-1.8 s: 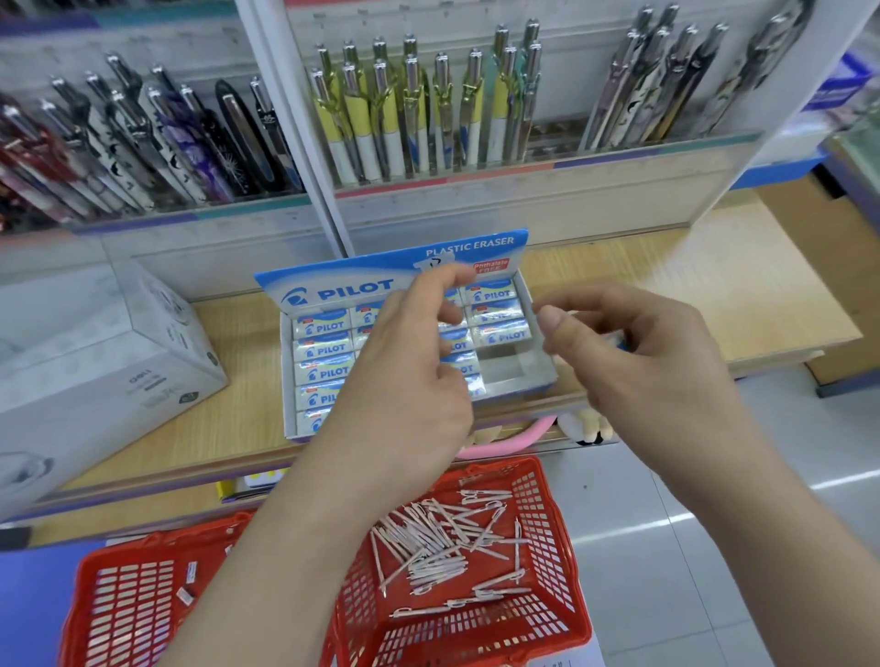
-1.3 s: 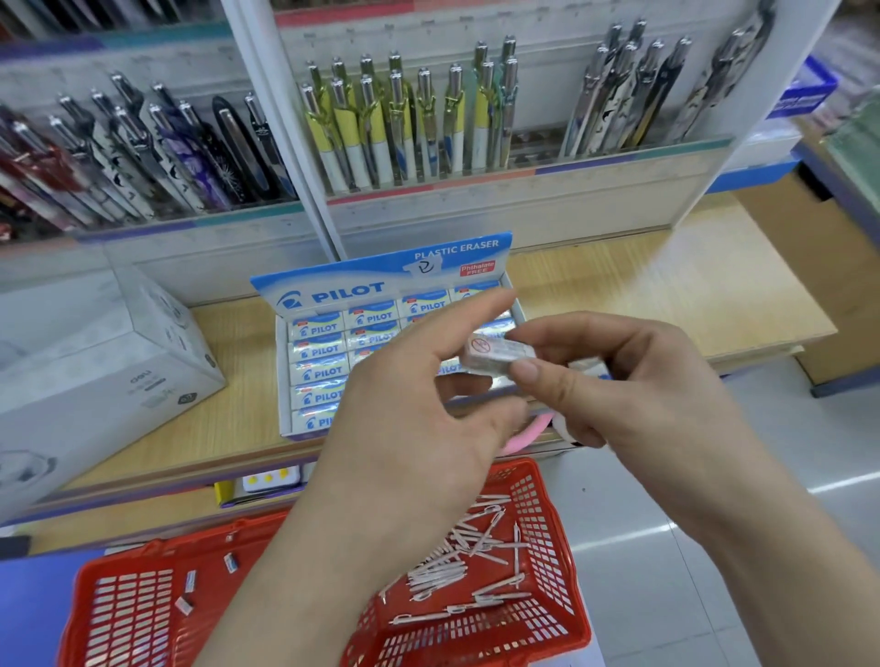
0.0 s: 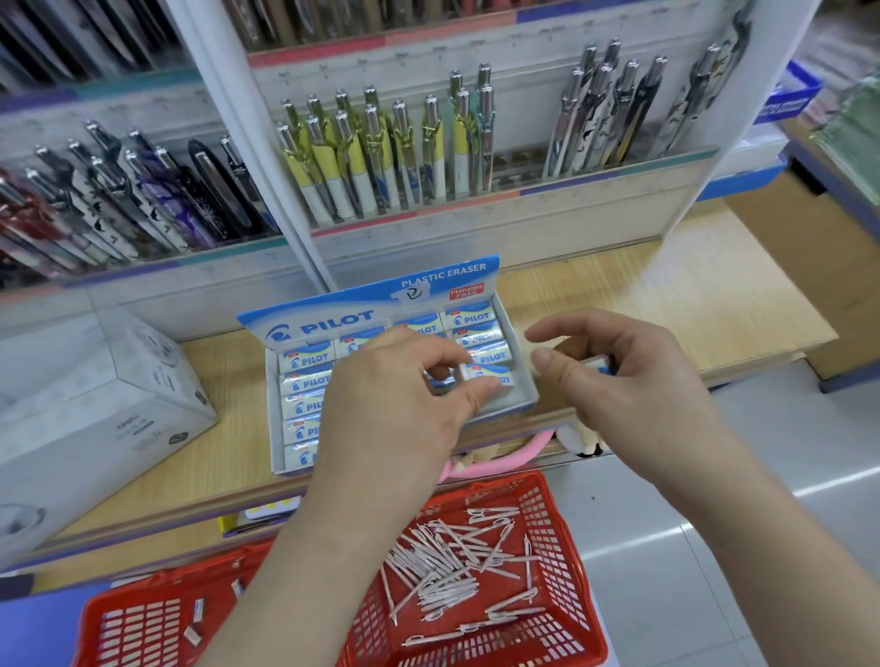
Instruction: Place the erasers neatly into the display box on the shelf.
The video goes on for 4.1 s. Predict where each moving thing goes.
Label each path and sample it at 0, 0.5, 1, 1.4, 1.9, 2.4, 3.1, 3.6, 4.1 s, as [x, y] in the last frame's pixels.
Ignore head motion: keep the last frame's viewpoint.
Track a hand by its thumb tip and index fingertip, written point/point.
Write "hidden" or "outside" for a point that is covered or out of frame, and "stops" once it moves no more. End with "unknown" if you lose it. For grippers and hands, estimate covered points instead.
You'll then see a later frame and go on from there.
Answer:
white and blue Pilot eraser: [597, 364] [580, 375] [599, 390] [594, 407] [525, 395] [480, 380] [500, 396] stops
white and blue Pilot eraser: hidden hidden hidden hidden [613, 471] hidden hidden [535, 382] [354, 369]
left hand: [508, 376]/[483, 357] [514, 380]/[479, 366] [514, 378]/[490, 364] [637, 474]/[625, 371] [619, 472]/[532, 357] [478, 390]/[473, 376] [488, 385]/[498, 389] [547, 427]/[517, 373] [356, 396]/[373, 378]
right hand: [530, 348]/[526, 337] [511, 371]/[522, 352] [559, 307]/[542, 350] [580, 324]/[561, 330] [545, 413]/[529, 399] [557, 366]/[540, 358] [512, 376]/[525, 369] [542, 334]/[525, 279] [379, 416]/[383, 344]

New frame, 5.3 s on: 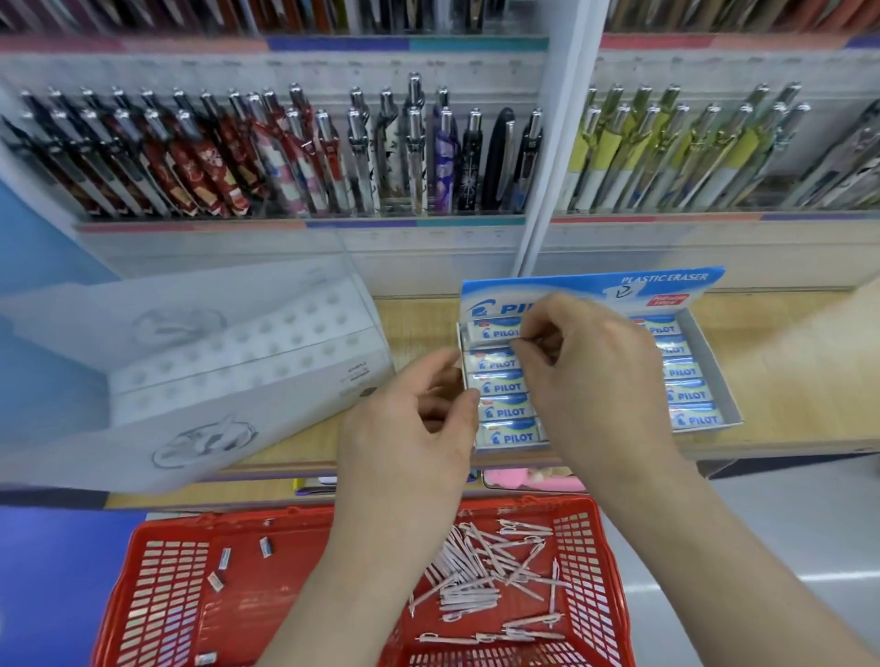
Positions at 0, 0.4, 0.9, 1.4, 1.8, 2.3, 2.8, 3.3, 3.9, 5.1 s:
white and blue Pilot eraser: [224, 558] [224, 558] [224, 558] [224, 558] [224, 558] [224, 558] [240, 560] [238, 576] [228, 588] [412, 549]
white and blue Pilot eraser: [265, 547] [265, 547] [265, 547] [265, 547] [265, 547] [246, 566] [254, 570] [262, 575] [245, 609] [500, 532]
white and blue Pilot eraser: [214, 582] [214, 582] [214, 582] [214, 582] [214, 582] [214, 582] [218, 580] [215, 591] [211, 608] [295, 657]
white and blue Pilot eraser: [205, 659] [205, 659] [205, 659] [205, 659] hidden hidden hidden hidden [230, 617] outside
left hand: [483, 387]/[499, 349] [476, 384]/[493, 350] outside/[209, 664] outside [200, 643]/[198, 636] [213, 636]/[221, 616] [228, 592]/[219, 570] [241, 576]/[236, 570] [227, 585]/[227, 595] [443, 588]/[394, 532]
right hand: [523, 342]/[527, 339] [515, 339]/[509, 331] [320, 640]/[292, 629] [244, 662]/[215, 648] [256, 598]/[235, 570] [247, 563]/[232, 555] [248, 570]/[245, 568] [259, 577]/[235, 563] [232, 602]/[227, 594] [422, 608]/[407, 529]

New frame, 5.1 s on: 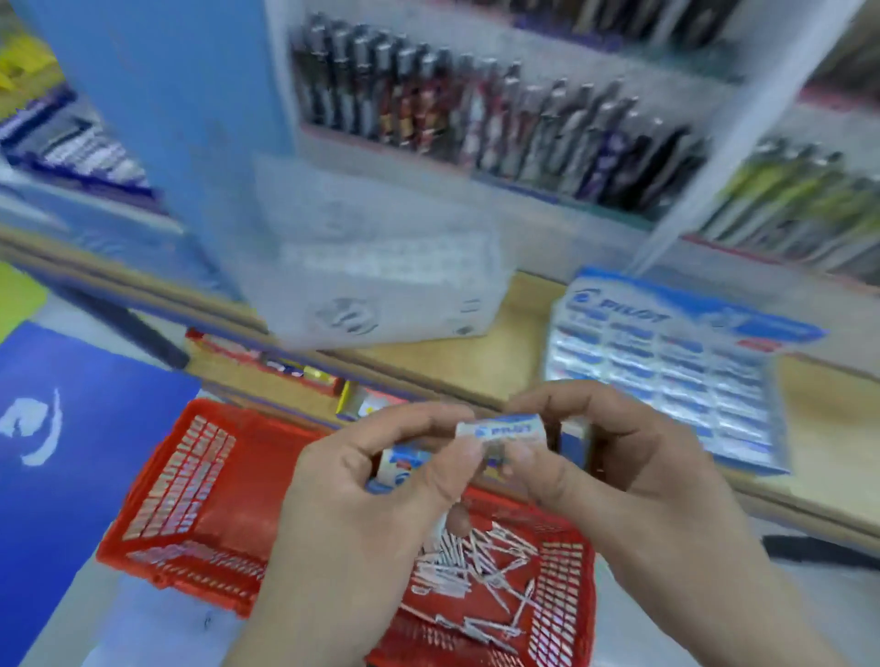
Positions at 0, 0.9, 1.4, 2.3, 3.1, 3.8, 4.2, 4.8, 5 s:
white and blue Pilot eraser: [500, 432] [587, 345] stops
white and blue Pilot eraser: [573, 443] [633, 363] [646, 358] [612, 380] [586, 370] stops
white and blue Pilot eraser: [401, 468] [526, 350] [531, 355] [542, 360] [526, 365] [541, 343] [587, 372] [611, 402] [595, 393]
white and blue Pilot eraser: [437, 529] hidden hidden [539, 413] [526, 409] [516, 406] [533, 413] [497, 395] [506, 397]
left hand: [524, 460]/[491, 415] [565, 337]/[568, 308] [578, 348]/[606, 346] [608, 363]/[610, 344] [576, 367]/[572, 349] [558, 332]/[573, 319] [594, 339]/[601, 341] [561, 398]/[575, 375] [574, 400]/[574, 362]
right hand: [510, 462]/[495, 422] [591, 359]/[603, 322] [575, 354]/[601, 333] [594, 408]/[600, 354] [594, 385]/[614, 348] [575, 369]/[591, 343] [555, 406]/[567, 362] [603, 416]/[611, 386] [599, 412]/[609, 387]

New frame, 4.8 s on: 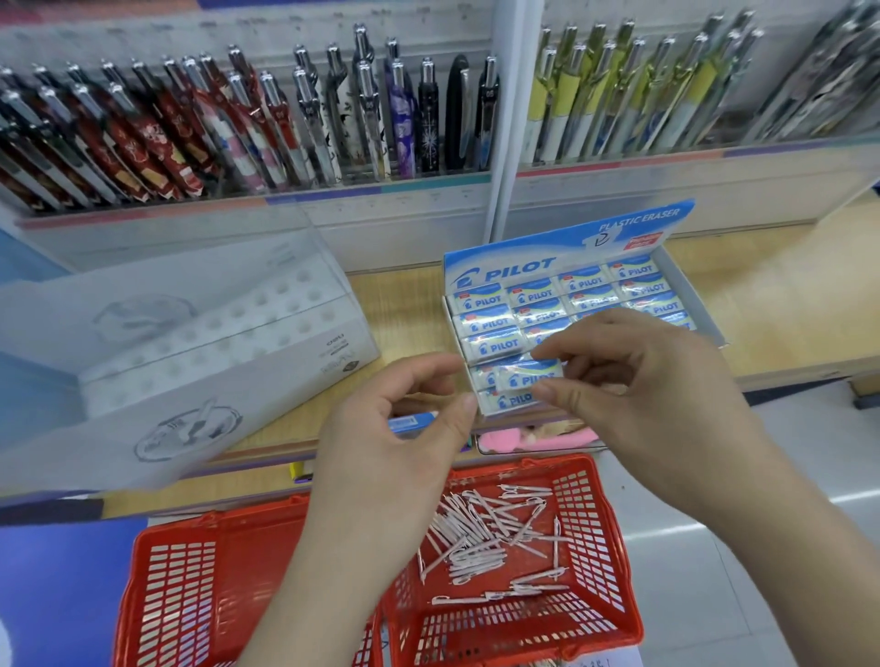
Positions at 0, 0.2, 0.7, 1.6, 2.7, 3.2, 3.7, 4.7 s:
white and blue Pilot eraser: [528, 375] [512, 369] stops
white and blue Pilot eraser: [411, 424] [425, 417] [440, 410] [519, 393] [534, 381] [516, 393] [533, 370] [533, 370]
left hand: [478, 395]/[480, 366] [493, 388]/[477, 348] [494, 377]/[488, 355] [555, 433]/[535, 392] [523, 394]/[521, 375] [502, 396]/[499, 364] [498, 410]/[495, 353] [477, 578]/[513, 585]
right hand: [529, 391]/[522, 360] [525, 385]/[523, 357] [522, 374]/[533, 357] [550, 386]/[519, 381] [540, 401]/[539, 378] [542, 393]/[525, 380] [632, 345]/[640, 289] [671, 529]/[661, 530]

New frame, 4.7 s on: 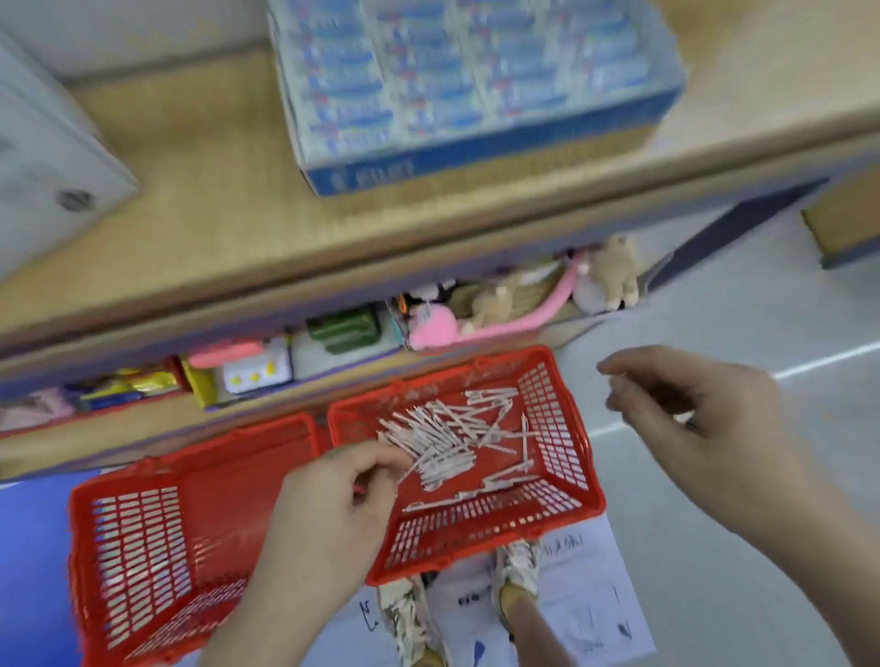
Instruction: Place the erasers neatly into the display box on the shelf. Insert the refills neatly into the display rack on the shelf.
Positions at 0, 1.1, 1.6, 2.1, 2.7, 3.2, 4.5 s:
bunch of white pen refills: hidden [519, 435] [491, 433] [525, 451] hidden hidden hidden
pair of white pen refills: hidden [419, 445] [432, 452] [491, 440] [588, 511] hidden hidden
translucent perforated display rack: [48, 165] [48, 165] [48, 165] [48, 165] [48, 165] [48, 165] outside
left hand: [386, 477]/[423, 477] [406, 443]/[412, 426] [433, 452]/[424, 448] [500, 454]/[511, 438] outside/[465, 549] unknown
right hand: [602, 382]/[586, 384] [488, 456]/[492, 435] [487, 436]/[489, 443] [495, 423]/[516, 464] unknown

